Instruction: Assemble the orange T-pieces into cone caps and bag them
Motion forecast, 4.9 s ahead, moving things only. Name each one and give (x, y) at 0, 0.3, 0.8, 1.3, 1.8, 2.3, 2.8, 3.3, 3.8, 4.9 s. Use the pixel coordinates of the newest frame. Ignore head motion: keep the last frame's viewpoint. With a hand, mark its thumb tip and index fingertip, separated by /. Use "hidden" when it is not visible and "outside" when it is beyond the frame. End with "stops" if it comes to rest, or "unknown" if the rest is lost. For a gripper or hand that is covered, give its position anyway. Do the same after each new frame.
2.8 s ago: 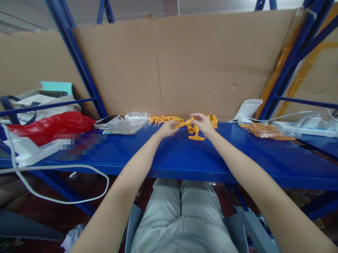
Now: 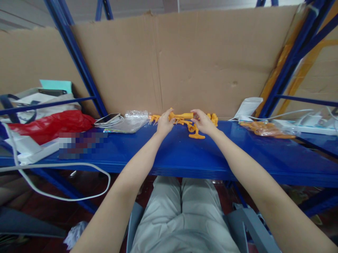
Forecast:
orange cone cap: (187, 116) (187, 116) (188, 116) (190, 116) (193, 118) (207, 112) (204, 125) (205, 126) hidden hidden
orange T-piece with metal screw: (173, 116) (172, 115) (173, 115) (173, 115) (175, 119) (173, 121) (173, 121) (173, 122) (178, 121) (188, 116)
left hand: (172, 118)/(174, 110) (172, 118)/(174, 109) (172, 118)/(173, 106) (172, 119)/(173, 108) (174, 123)/(174, 113) (173, 125)/(172, 116) (173, 125)/(172, 115) (174, 126)/(173, 116) (176, 126)/(178, 115) (193, 131)/(190, 133)
right hand: (191, 119)/(188, 113) (190, 121)/(188, 113) (189, 117)/(190, 115) (194, 121)/(190, 113) (199, 121)/(192, 115) (207, 115)/(206, 111) (202, 129)/(205, 127) (203, 128)/(207, 130) (197, 120)/(199, 120) (183, 122)/(191, 127)

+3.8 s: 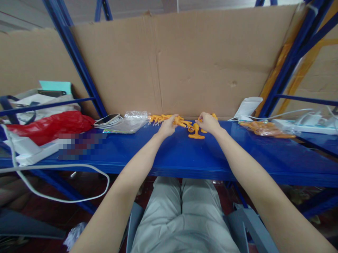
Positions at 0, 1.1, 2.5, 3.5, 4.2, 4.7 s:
orange T-piece with metal screw: (178, 122) (187, 117) (165, 119) hidden hidden hidden
orange cone cap: (191, 129) hidden (190, 125) (187, 123) stops
orange T-piece with metal screw: hidden hidden (180, 127) (179, 130) (177, 128) (174, 123)
left hand: (176, 126)/(178, 116) (193, 131)/(190, 133) (168, 117)/(167, 115) (179, 133)/(182, 128) (178, 132)/(178, 128) (174, 126)/(176, 121)
right hand: (197, 120)/(198, 120) (182, 123)/(191, 127) (188, 125)/(186, 125) (188, 121)/(184, 121) (188, 123)/(184, 116) (189, 121)/(189, 123)

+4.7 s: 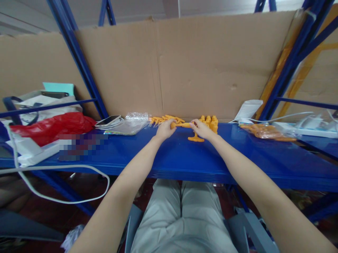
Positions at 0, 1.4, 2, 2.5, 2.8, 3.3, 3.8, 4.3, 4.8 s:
orange cone cap: (186, 125) (189, 126) (191, 124) (207, 115) (217, 116) (223, 125) (222, 125) (221, 126) (219, 126)
orange T-piece with metal screw: (174, 125) (175, 126) (177, 129) (174, 132) (176, 133) (177, 132) (177, 132) (178, 126) (180, 125)
left hand: (175, 128)/(176, 123) (175, 129)/(177, 125) (178, 132)/(178, 131) (177, 134)/(173, 137) (175, 135)/(173, 136) (176, 135)/(174, 135) (176, 134)/(176, 134) (177, 128)/(181, 123) (180, 124)/(181, 113)
right hand: (190, 123)/(189, 125) (192, 128)/(190, 123) (196, 125)/(191, 122) (209, 118)/(207, 113) (215, 120)/(219, 117) (221, 125)/(224, 121) unknown

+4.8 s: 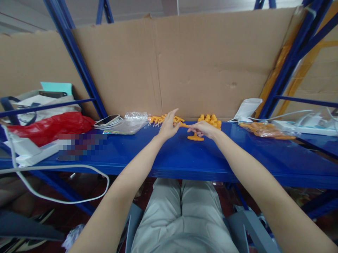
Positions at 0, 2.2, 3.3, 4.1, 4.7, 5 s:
orange T-piece with metal screw: (180, 124) (169, 121) hidden hidden hidden hidden
orange cone cap: hidden (189, 129) (188, 125) (188, 122) (189, 125) (192, 122)
orange T-piece with metal screw: (195, 138) (184, 138) (181, 127) (174, 123) (175, 127) (176, 127)
left hand: (179, 123)/(181, 112) (174, 118)/(173, 118) (182, 131)/(185, 124) (173, 126)/(175, 119) (175, 131)/(177, 125) (177, 131)/(178, 126)
right hand: (183, 124)/(187, 132) (190, 137)/(181, 136) (186, 126)/(184, 126) (188, 121)/(188, 121) (192, 128)/(190, 123) (193, 126)/(191, 120)

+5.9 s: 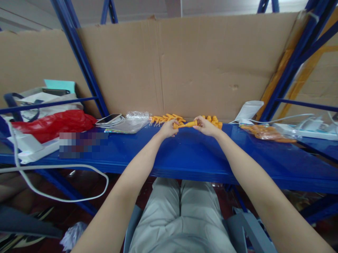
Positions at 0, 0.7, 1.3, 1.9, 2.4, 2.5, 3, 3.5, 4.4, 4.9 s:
orange cone cap: (192, 124) (205, 116) (203, 123) (201, 128) (201, 130) (201, 130) (201, 128) hidden hidden hidden
orange T-piece with metal screw: (176, 126) (173, 128) (175, 127) (175, 127) (177, 125) (177, 124) (177, 124) (178, 124) (186, 128) (187, 127)
left hand: (177, 130)/(179, 124) (175, 132)/(174, 128) (174, 132)/(174, 127) (175, 132)/(176, 127) (176, 127)/(179, 123) (175, 127)/(179, 123) (175, 127)/(179, 123) (176, 126)/(180, 122) (190, 135)/(187, 136) (185, 133)/(186, 135)
right hand: (192, 126)/(192, 123) (206, 120)/(205, 115) unknown

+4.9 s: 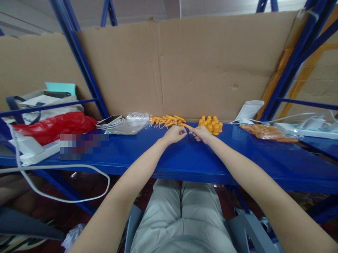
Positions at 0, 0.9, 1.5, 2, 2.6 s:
orange T-piece with metal screw: (187, 127) (185, 131) (176, 126) stops
left hand: (185, 133)/(186, 135) (179, 132)/(181, 128) (177, 130)/(178, 127) stops
right hand: (185, 125)/(189, 132) (193, 125)/(192, 126) (192, 121)/(191, 117) (212, 117)/(209, 113) (200, 130)/(200, 126)

